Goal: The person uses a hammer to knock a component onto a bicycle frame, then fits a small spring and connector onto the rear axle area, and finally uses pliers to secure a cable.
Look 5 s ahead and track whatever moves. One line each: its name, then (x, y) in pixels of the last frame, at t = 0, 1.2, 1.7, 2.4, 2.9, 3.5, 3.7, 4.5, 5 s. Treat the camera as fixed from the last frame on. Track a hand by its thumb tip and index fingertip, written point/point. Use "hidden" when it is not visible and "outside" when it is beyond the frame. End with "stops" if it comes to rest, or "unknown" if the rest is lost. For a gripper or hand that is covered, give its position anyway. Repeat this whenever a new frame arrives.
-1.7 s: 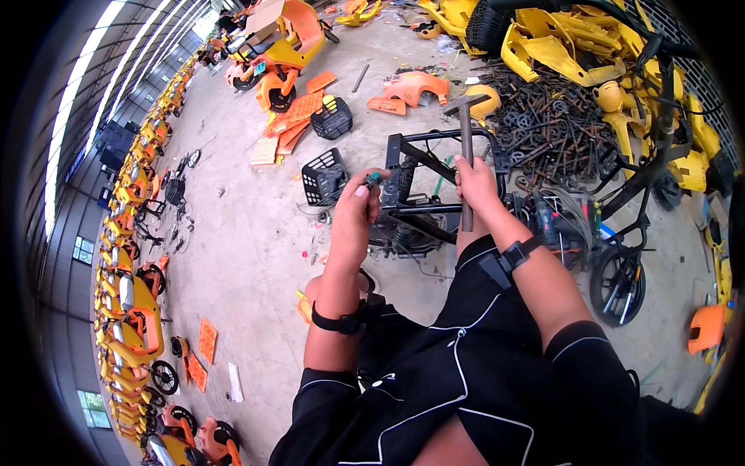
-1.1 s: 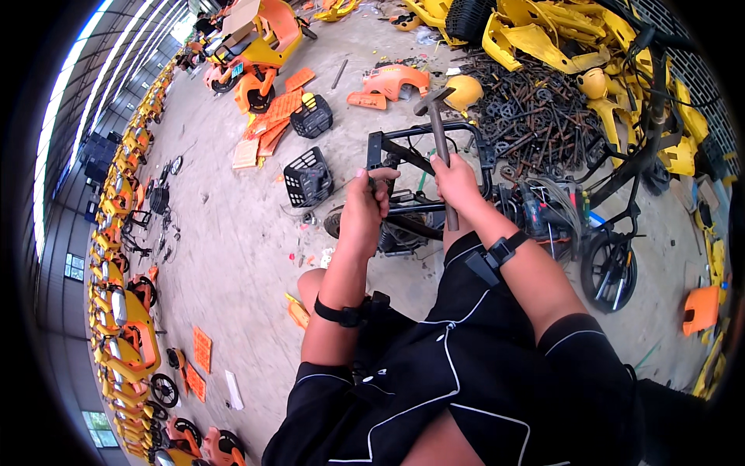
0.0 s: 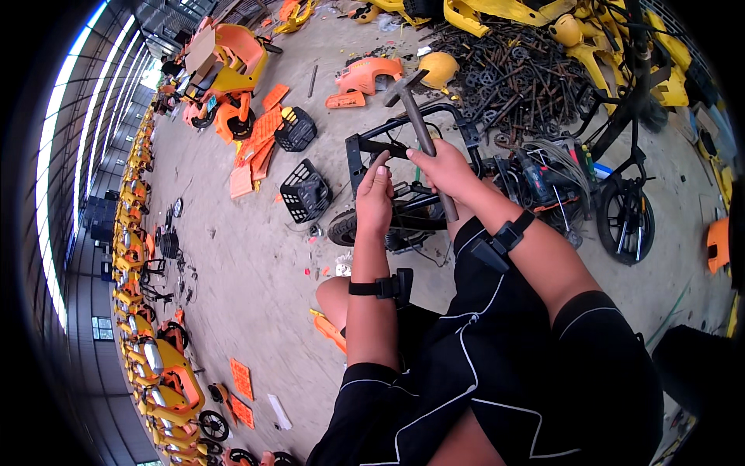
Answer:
hammer with dark handle: (424, 137) (414, 145) (419, 149) (421, 147) (416, 149) (419, 148) (418, 153) (428, 146) (415, 156)
left hand: (381, 166)/(387, 155) (395, 171)/(394, 158) (396, 171)/(401, 170) (408, 164)/(412, 168) (397, 168)/(405, 177) (396, 168)/(409, 170) (400, 169)/(409, 173) (409, 163)/(410, 161) (397, 175)/(399, 175)
right hand: (409, 152)/(423, 161) (410, 166)/(419, 169) (415, 167)/(423, 171) (419, 165)/(425, 167) (411, 171)/(421, 172) (415, 167)/(422, 168) (414, 166)/(423, 174) (421, 157)/(430, 164) (409, 166)/(416, 173)

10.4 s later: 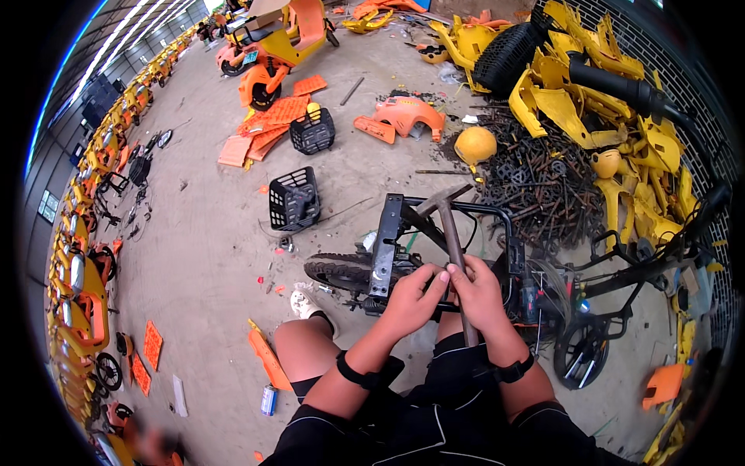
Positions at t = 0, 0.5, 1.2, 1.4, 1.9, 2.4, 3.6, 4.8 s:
hammer with dark handle: (456, 256) (470, 252) (488, 191) (466, 161) (439, 162) (426, 163) (454, 159) (430, 163)
small dark part with teal tip: hidden (353, 241) (384, 223) (393, 223) stops
left hand: (448, 275)/(448, 278) (336, 236)/(367, 236) (378, 230)/(378, 220) (384, 231)/(381, 224) (384, 231)/(383, 226) (381, 235)/(380, 228) stops
right hand: (452, 267)/(453, 264) (458, 275)/(465, 260) (475, 189)/(471, 179) (450, 147)/(445, 140) (421, 142)/(421, 126) (397, 164)/(396, 155) (432, 155)/(427, 150) (405, 167)/(400, 165)

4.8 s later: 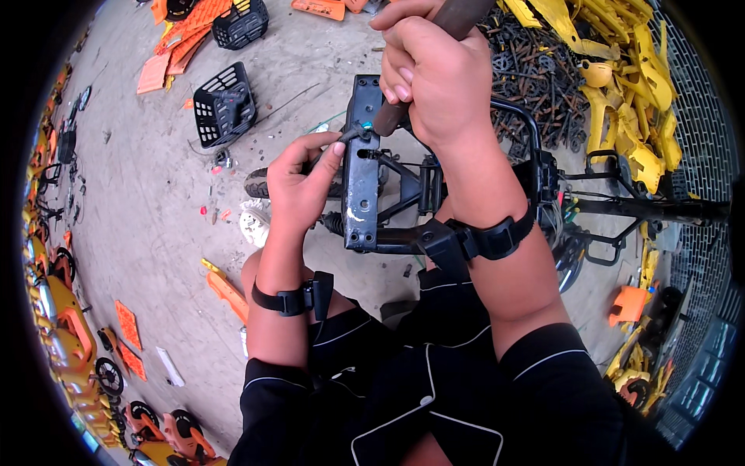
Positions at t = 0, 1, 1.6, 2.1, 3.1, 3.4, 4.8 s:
hammer with dark handle: (448, 26) (439, 30) (439, 31) (439, 33) (402, 72) (420, 45) (557, 317)
small dark part with teal tip: (361, 129) (355, 128) (356, 128) (357, 130) (288, 118) (294, 125) outside
left hand: (339, 148)/(335, 138) (337, 149)/(334, 144) (336, 149)/(332, 143) (338, 149)/(334, 143) (290, 141)/(288, 127) (285, 137)/(281, 124) (409, 452)/outside
right hand: (392, 31)/(385, 27) (379, 36)/(368, 33) (389, 30)/(378, 25) (387, 31)/(376, 29) (368, 44)/(359, 41) (397, 64)/(393, 66) outside

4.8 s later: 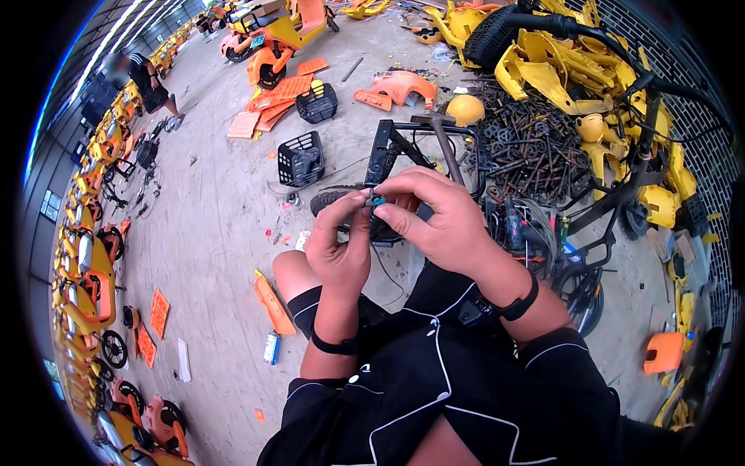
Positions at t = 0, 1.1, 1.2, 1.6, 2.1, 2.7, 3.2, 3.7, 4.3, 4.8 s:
small dark part with teal tip: (375, 200) (372, 222) (373, 224) (374, 225) (375, 222) (376, 219) (379, 219) (383, 217) (370, 213) (369, 208)
left hand: (365, 210)/(358, 199) (373, 227)/(368, 212) (377, 230)/(372, 214) (374, 230)/(369, 220) (374, 229)/(372, 217) (374, 224)/(373, 213) (374, 225)/(376, 214) (379, 227)/(381, 216) (368, 223)/(371, 214) (373, 221)/(377, 212)
right hand: (382, 216)/(380, 192) (380, 225)/(382, 214) (380, 225)/(382, 213) (380, 228)/(384, 217) (384, 224)/(387, 216) (386, 223)/(391, 214) (388, 222)/(393, 217) (393, 221)/(398, 214) (402, 204)/(407, 201) (391, 210)/(389, 209)

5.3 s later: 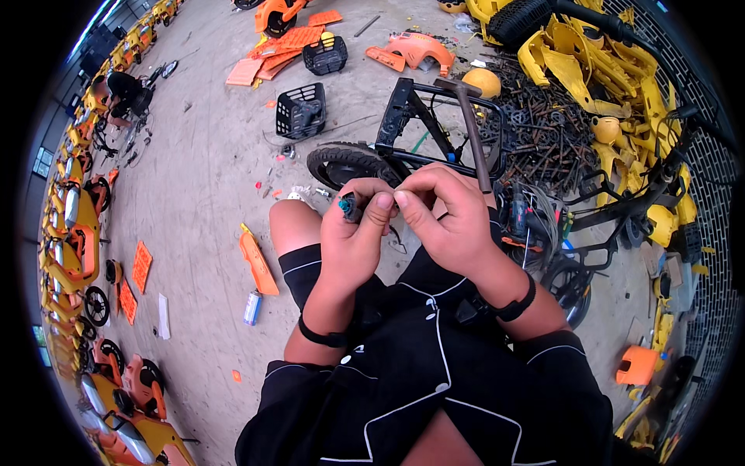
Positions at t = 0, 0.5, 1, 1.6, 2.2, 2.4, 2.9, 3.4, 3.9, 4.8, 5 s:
small dark part with teal tip: (348, 206) (366, 232) (370, 211) (373, 227) (366, 228) (363, 234) (356, 230) (358, 224) stops
thin bent wire: (395, 231) (388, 267) (378, 267) (377, 272) (376, 277) (376, 274) stops
left hand: (388, 196)/(392, 196) (394, 239)/(405, 244) (395, 209)/(403, 204) (390, 225)/(391, 216) (387, 231)/(395, 205) (384, 233)/(394, 206) (375, 225)/(385, 207) (377, 220)/(384, 214) (381, 216)/(387, 214) (378, 218)/(380, 217) (376, 218)/(379, 217)
right hand: (400, 199)/(403, 193) (384, 229)/(374, 219) (383, 207)/(381, 200) (384, 227)/(374, 218) (380, 233)/(374, 222) (378, 235)/(377, 223) (370, 232)/(370, 220) (372, 224)/(374, 212) (377, 226)/(381, 216) stops

